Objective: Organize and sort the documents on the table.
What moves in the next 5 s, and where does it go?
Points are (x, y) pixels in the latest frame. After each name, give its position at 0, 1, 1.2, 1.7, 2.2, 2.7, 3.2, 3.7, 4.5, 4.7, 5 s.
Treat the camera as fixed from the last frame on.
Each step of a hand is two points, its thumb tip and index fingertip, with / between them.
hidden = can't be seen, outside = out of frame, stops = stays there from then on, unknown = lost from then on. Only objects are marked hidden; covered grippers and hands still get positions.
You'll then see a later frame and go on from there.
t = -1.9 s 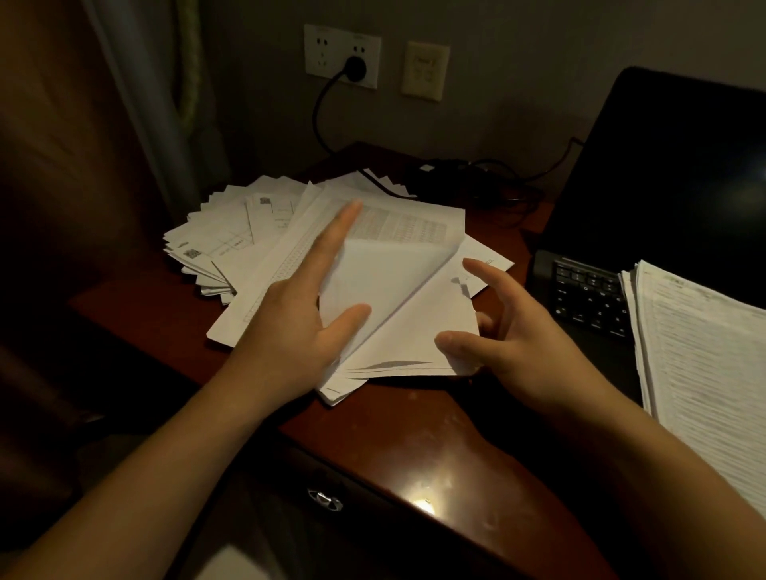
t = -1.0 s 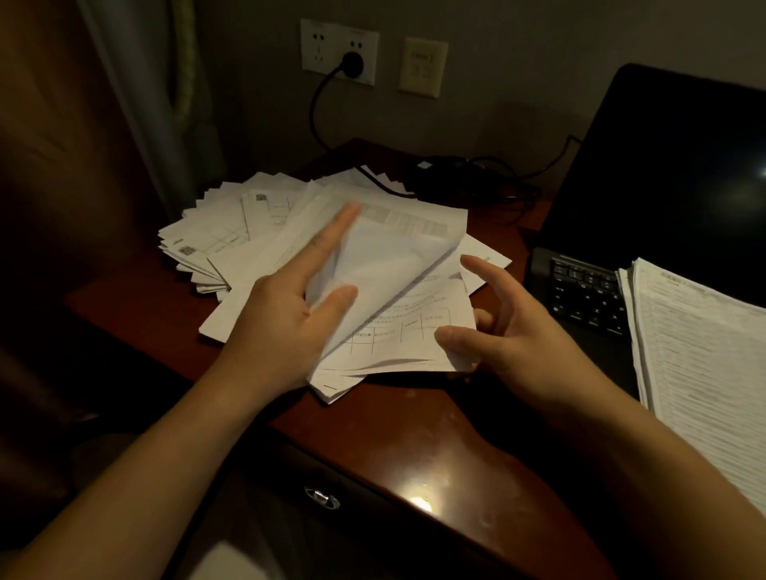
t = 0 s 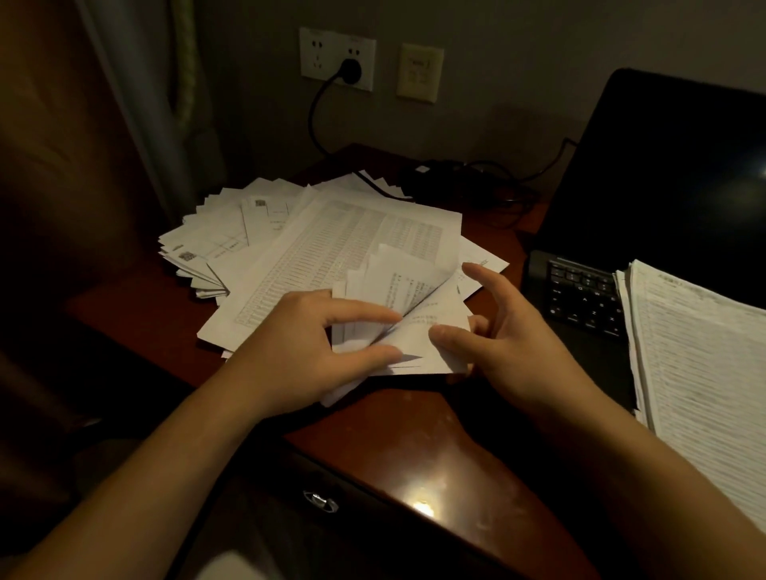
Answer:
sheaf of papers with dense gray table: (347, 275) (399, 286) (421, 286) (469, 288) (470, 280) (452, 212) (435, 178) (448, 166) (690, 346) (718, 383) (721, 410)
left hand: (396, 350)/(403, 315) (395, 359)/(429, 253) (452, 391)/(466, 301) (367, 221)/(345, 200) (394, 191)/(401, 186) (414, 178)/(395, 136) (405, 148)/(389, 121) (391, 201)/(383, 168) (642, 298)/(653, 305) (688, 338)/(701, 309) (709, 371)/(710, 360)
right hand: (431, 331)/(462, 258) (471, 291)/(463, 282) (482, 321)/(481, 284) (548, 301)/(543, 278) (550, 299)/(546, 272) (517, 256)/(526, 221) (495, 193)/(519, 157) (478, 229)/(491, 202) outside outside outside

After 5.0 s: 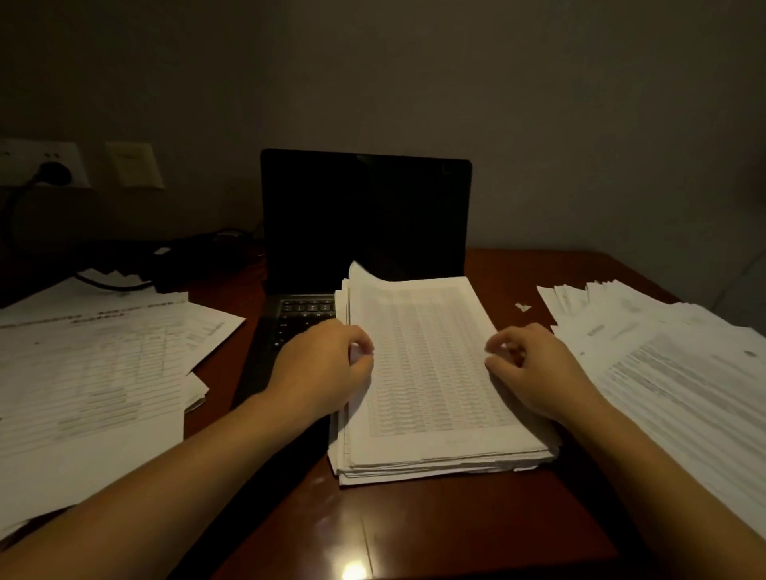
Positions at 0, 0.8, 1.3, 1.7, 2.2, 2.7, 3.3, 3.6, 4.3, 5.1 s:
sheaf of papers with dense gray table: (429, 365) (320, 367) stops
sheaf of papers with titled grid form: (84, 389) (84, 389) outside outside outside outside (1, 410) outside outside outside
left hand: (371, 348)/(375, 338) (263, 385)/(259, 343) (63, 428)/(73, 386) (86, 462)/(70, 380) (16, 413)/(40, 405) outside (19, 444)/(50, 399) (35, 431)/(40, 355) (52, 454)/(79, 439) (75, 457)/(101, 426)
right hand: (482, 355)/(484, 341) (307, 368)/(309, 346) (140, 395)/(141, 379) (173, 362)/(181, 324) (181, 343)/(195, 347) (214, 338)/(216, 337) (220, 308)/(224, 321) (230, 317)/(232, 309) (174, 422)/(141, 414) (158, 412)/(163, 342)

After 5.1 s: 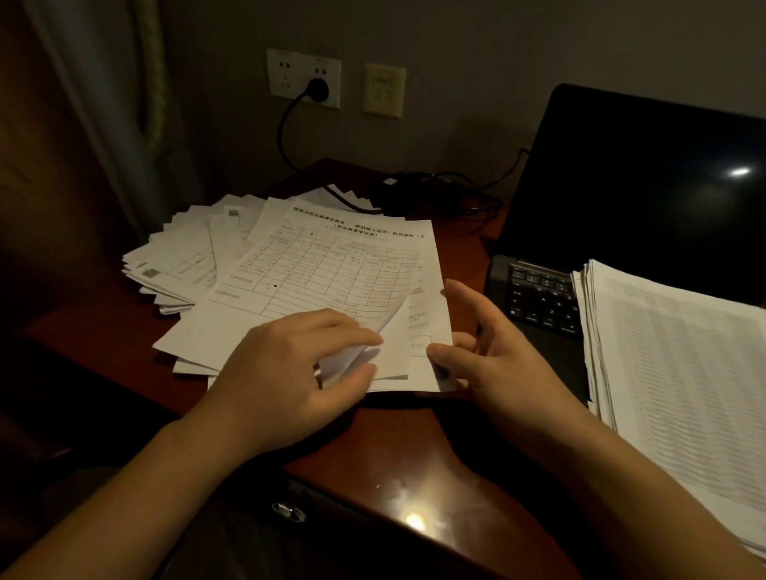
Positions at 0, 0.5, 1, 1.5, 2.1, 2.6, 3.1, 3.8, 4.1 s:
left hand: (373, 364)/(381, 341) (368, 346)/(361, 348) (378, 368)/(391, 334) (355, 333)/(367, 324) (359, 339)/(375, 299) (367, 357)/(380, 321) (382, 394)/(387, 336) (379, 390)/(387, 329) (358, 346)/(382, 318)
right hand: (427, 347)/(444, 278) (423, 349)/(437, 276) (422, 344)/(444, 278) (435, 353)/(451, 284) (422, 348)/(444, 285) (418, 349)/(441, 288) (410, 347)/(438, 282) (417, 342)/(437, 285) (435, 340)/(446, 285)

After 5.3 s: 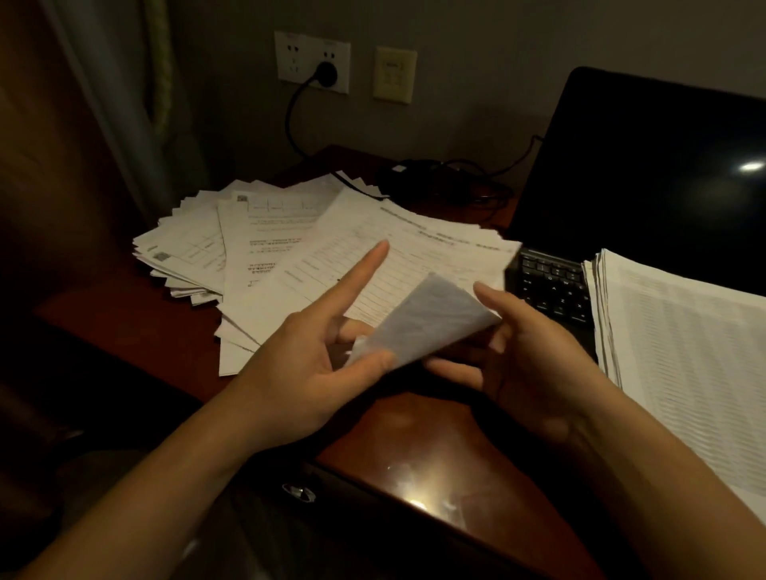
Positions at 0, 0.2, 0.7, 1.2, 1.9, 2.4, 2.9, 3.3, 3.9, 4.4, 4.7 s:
sheaf of papers with titled grid form: (371, 281) (402, 310) (430, 248) (429, 131) (415, 125) (441, 176) (641, 320) (735, 385) (702, 358) stops
left hand: (393, 353)/(380, 235) (437, 397)/(425, 267) (342, 205)/(332, 170) (316, 83)/(325, 69) (299, 149)/(313, 148) (332, 180)/(353, 174) (567, 257)/(598, 249) (649, 321)/(663, 270) (643, 345)/(632, 325) (508, 305)/(496, 276) (370, 285)/(368, 247)
right hand: (470, 287)/(443, 282) (459, 329)/(445, 297) (487, 290)/(478, 262) (492, 170)/(517, 144) (449, 169)/(462, 130) (493, 216)/(497, 184) (741, 337)/(720, 305) outside outside (552, 328)/(552, 295) (422, 300)/(421, 275)

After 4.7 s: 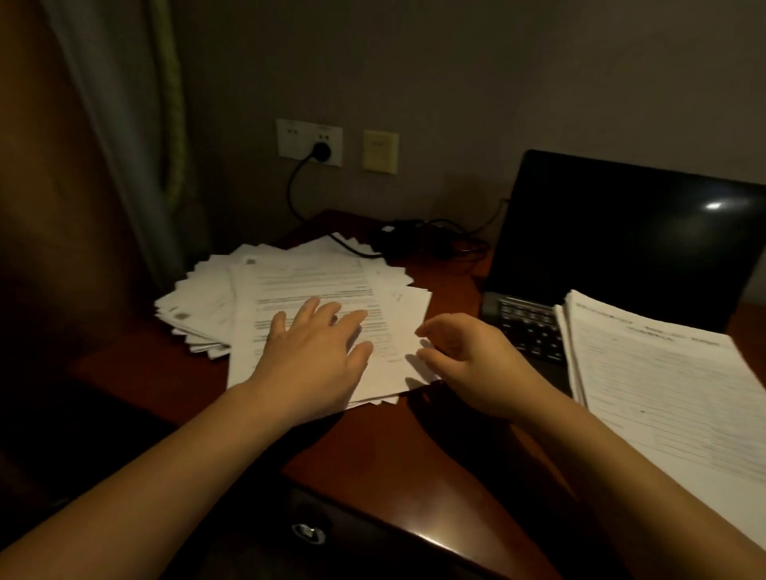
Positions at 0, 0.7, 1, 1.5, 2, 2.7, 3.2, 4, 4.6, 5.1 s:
sheaf of papers with text paragraphs: (314, 317) (333, 345) (335, 359) (309, 348) (342, 341) (328, 339) (326, 337) (329, 334) stops
left hand: (369, 335)/(365, 301) (346, 312)/(355, 283) (380, 309)/(385, 294) (293, 276)/(286, 259) (362, 337)/(363, 307) (393, 392)/(393, 352) (361, 363)/(372, 313) (352, 362)/(349, 376) (372, 389)/(373, 348) (348, 359)/(346, 345)
right hand: (414, 347)/(413, 324) (405, 339)/(407, 328) (412, 316)/(405, 305) (411, 315)/(413, 296) (409, 347)/(418, 320) (403, 369)/(419, 312) (413, 365)/(427, 306) (405, 376)/(418, 311) (395, 367)/(413, 313) (406, 363)/(414, 308)

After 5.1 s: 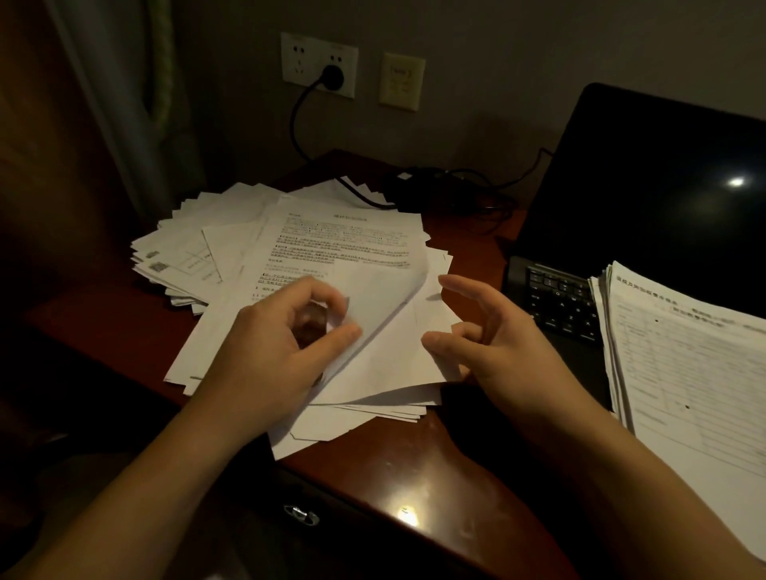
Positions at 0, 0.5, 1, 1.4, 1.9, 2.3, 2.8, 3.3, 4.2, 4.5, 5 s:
sheaf of papers with text paragraphs: (335, 291) (340, 294) (343, 296) (342, 297) (339, 294) (343, 297) (343, 297) (344, 298) (341, 297) (341, 296) (353, 291)
left hand: (357, 328)/(355, 312) (371, 340)/(372, 243) (395, 358)/(391, 313) (396, 378)/(397, 317) (352, 321)/(337, 357) (387, 358)/(405, 302) (348, 329)/(382, 265) (344, 333)/(376, 286) (360, 338)/(372, 323) (361, 330)/(360, 338) (358, 328)/(330, 223)
right hand: (424, 336)/(436, 271) (438, 317)/(442, 251) (417, 362)/(436, 279) (405, 342)/(428, 277) (422, 348)/(443, 274) (436, 324)/(458, 253) (430, 331)/(448, 273) (398, 363)/(425, 279) (431, 325)/(460, 266) (436, 320)/(459, 254) (472, 271)/(446, 279)

